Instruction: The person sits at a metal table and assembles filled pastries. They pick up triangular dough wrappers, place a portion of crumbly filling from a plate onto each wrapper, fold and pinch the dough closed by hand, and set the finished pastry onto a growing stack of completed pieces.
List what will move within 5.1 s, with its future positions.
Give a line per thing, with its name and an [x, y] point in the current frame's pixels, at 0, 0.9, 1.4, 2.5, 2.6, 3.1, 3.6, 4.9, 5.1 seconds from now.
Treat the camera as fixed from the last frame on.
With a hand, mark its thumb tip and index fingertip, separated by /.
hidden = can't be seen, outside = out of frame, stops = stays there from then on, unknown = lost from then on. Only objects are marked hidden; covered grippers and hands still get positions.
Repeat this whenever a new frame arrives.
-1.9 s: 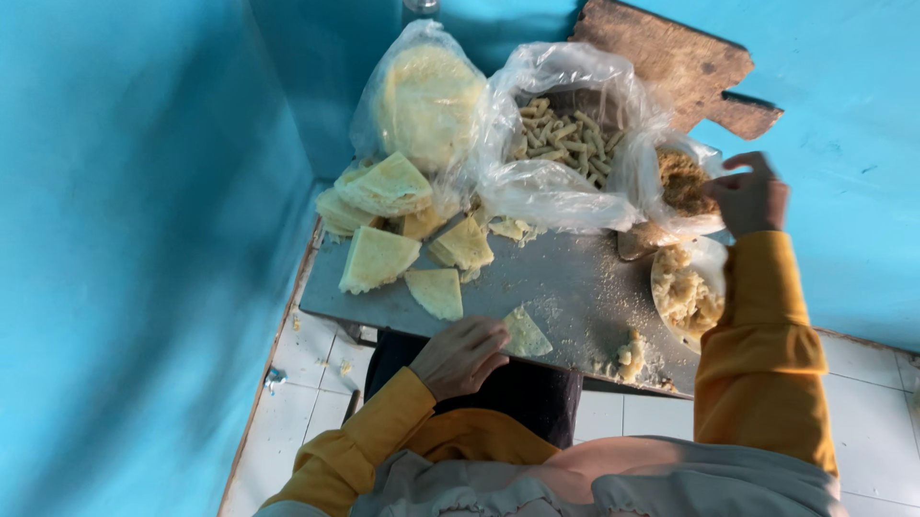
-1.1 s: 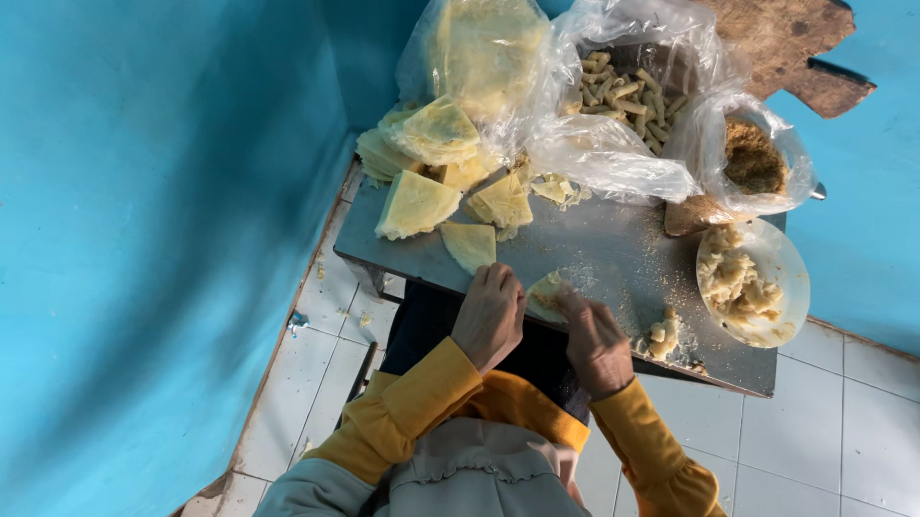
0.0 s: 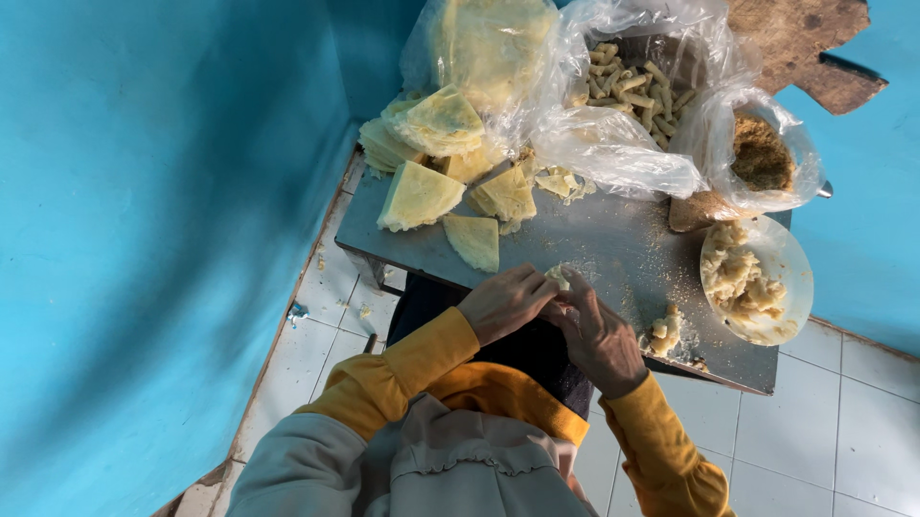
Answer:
triangular dough wrapper: hidden hidden hidden hidden hidden [480, 240] [516, 228] [563, 274] [559, 274]
left hand: [541, 302]/[549, 288] [540, 282]/[539, 281] [541, 287]/[542, 277] [468, 267]/[466, 232] [469, 264]/[466, 229] [469, 268]/[478, 247] [470, 270]/[477, 246] [531, 282]/[547, 277] [531, 282]/[548, 275]
right hand: [559, 311]/[569, 268] [561, 288]/[575, 235] [569, 286]/[577, 240] [695, 160]/[711, 113] [542, 219]/[538, 180] [484, 236]/[502, 196] [542, 219]/[547, 204] [582, 280]/[589, 253] [569, 280]/[581, 249]

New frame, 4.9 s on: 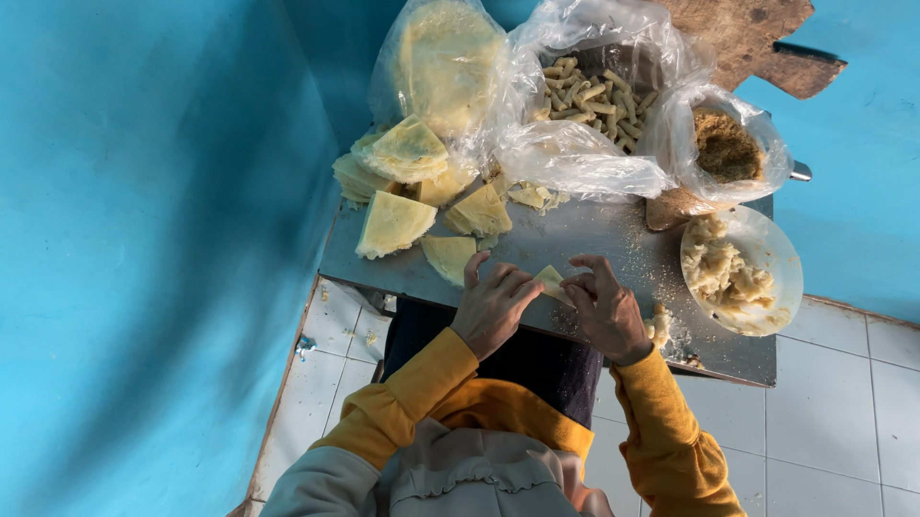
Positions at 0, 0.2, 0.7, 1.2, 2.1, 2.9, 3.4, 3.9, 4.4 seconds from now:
left hand: [522, 294]/[537, 287] [523, 294]/[538, 286] [526, 298]/[537, 298] [530, 297]/[543, 289] [534, 312]/[535, 298] [526, 308]/[534, 298] [524, 310]/[527, 301] [525, 315]/[527, 309] [532, 321]/[538, 309]
right hand: [573, 287]/[576, 260] [560, 288]/[568, 256] [558, 288]/[564, 257] [561, 284]/[567, 260] [554, 288]/[567, 256] [547, 309]/[560, 272] [708, 368]/[680, 336] [707, 373]/[681, 348] [587, 308]/[551, 279]

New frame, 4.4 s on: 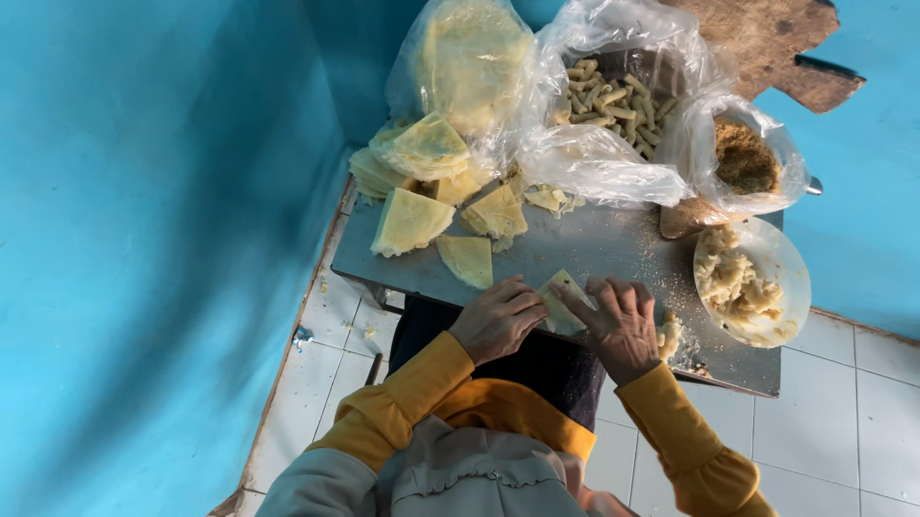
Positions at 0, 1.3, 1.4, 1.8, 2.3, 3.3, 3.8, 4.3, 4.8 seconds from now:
triangular dough wrapper: [562, 302] [565, 301] [563, 304] [556, 304] [552, 304] [555, 298] [558, 300] [558, 292] [554, 283]
right hand: [594, 312]/[560, 282] [616, 305]/[577, 281] [613, 296]/[569, 269] [634, 298]/[612, 281] [699, 156]/[714, 126] [575, 319]/[562, 298] [590, 319]/[597, 294] [586, 319]/[585, 283] [561, 304]/[565, 254]

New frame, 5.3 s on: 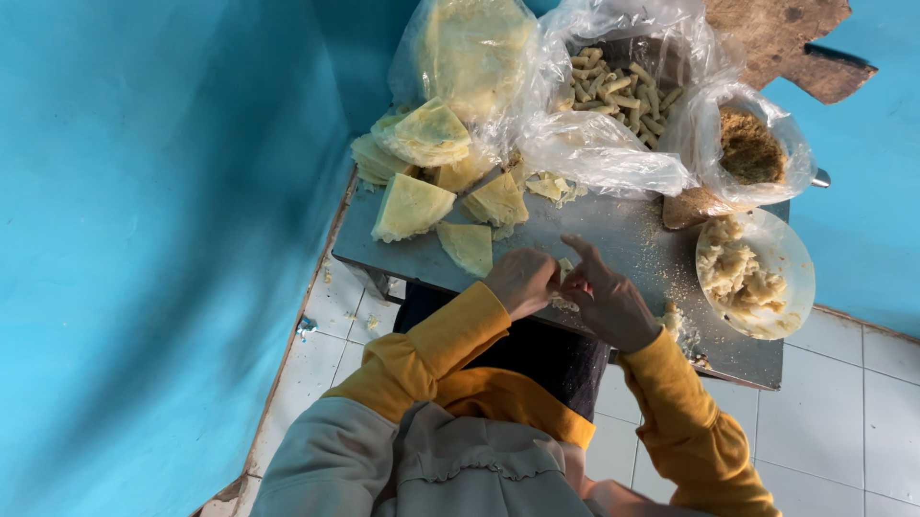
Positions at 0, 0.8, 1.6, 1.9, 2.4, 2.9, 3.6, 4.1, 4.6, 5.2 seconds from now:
triangular dough wrapper: [565, 303] [565, 303] [565, 303] [565, 303] [565, 303] [565, 303] [566, 284] [562, 280] [564, 269] [567, 264]
left hand: [561, 290]/[549, 286] [545, 298]/[544, 292] [543, 316]/[546, 289] [540, 311]/[545, 291] [535, 308]/[541, 291] [538, 296]/[531, 282] [542, 289]/[538, 284] [546, 294]/[555, 287] [550, 293]/[560, 277] [553, 298]/[557, 279]
right hand: [564, 292]/[567, 242] [566, 294]/[572, 254] [560, 263]/[579, 224] [705, 85]/[710, 61] [715, 134]/[740, 90] [676, 186]/[710, 155] [595, 295]/[602, 271] [589, 296]/[591, 256] [567, 289]/[572, 251] [570, 277]/[574, 248]

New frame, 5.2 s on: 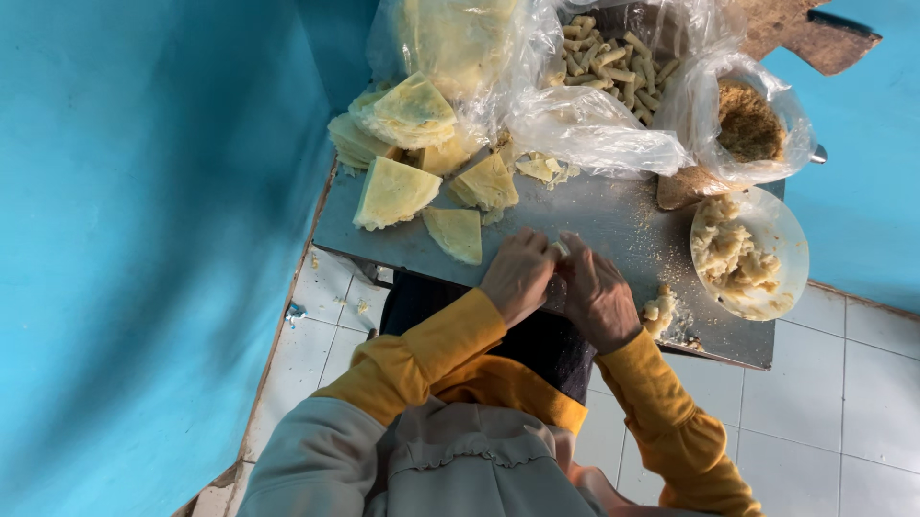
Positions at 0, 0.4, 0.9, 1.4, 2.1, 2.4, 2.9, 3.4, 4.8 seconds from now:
triangular dough wrapper: hidden hidden hidden hidden hidden hidden [454, 226] [456, 222] [551, 282]
left hand: [545, 281]/[548, 262] [548, 271]/[551, 260] [548, 253]/[542, 246] [536, 281]/[534, 267] [554, 264]/[546, 211] [455, 266]/[461, 234] [439, 277]/[444, 233] [435, 271]/[446, 229] [521, 310]/[526, 293]
right hand: [562, 260]/[566, 231] [563, 271]/[574, 229] [571, 251]/[574, 206] [571, 264]/[577, 229] [587, 255]/[589, 200] [640, 166]/[651, 133] [459, 237]/[468, 194] [468, 223]/[473, 190] [715, 346]/[678, 309]

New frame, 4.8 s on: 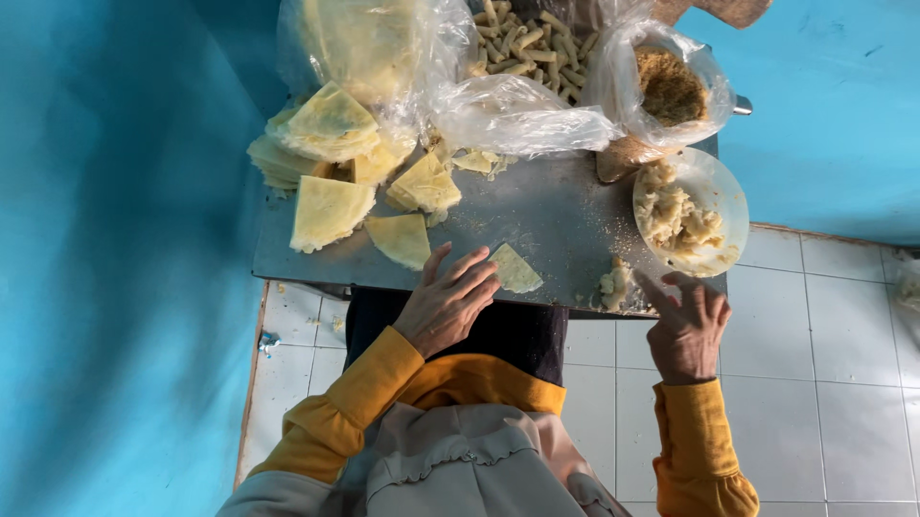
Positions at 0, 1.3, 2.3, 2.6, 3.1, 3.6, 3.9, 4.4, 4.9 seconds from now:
torn dough wrapper scrap: [476, 161] [476, 161] [506, 178] [519, 194] [557, 219] [534, 221] [533, 240] [530, 236] [527, 258]
left hand: [489, 303]/[492, 285] [501, 299]/[506, 279] [505, 198]/[497, 177] [511, 203]/[511, 192] [479, 172]/[493, 127] [527, 223]/[524, 226] [523, 239]/[526, 232] [526, 244]/[531, 235] [520, 254]/[527, 249]
right hand: [680, 305]/[641, 275] [558, 267]/[535, 267] [529, 168]/[532, 147] [527, 179]/[546, 152] [581, 206]/[591, 176] [562, 224]/[570, 200] [548, 230]/[569, 203] [544, 243]/[563, 217] [546, 253]/[562, 226]

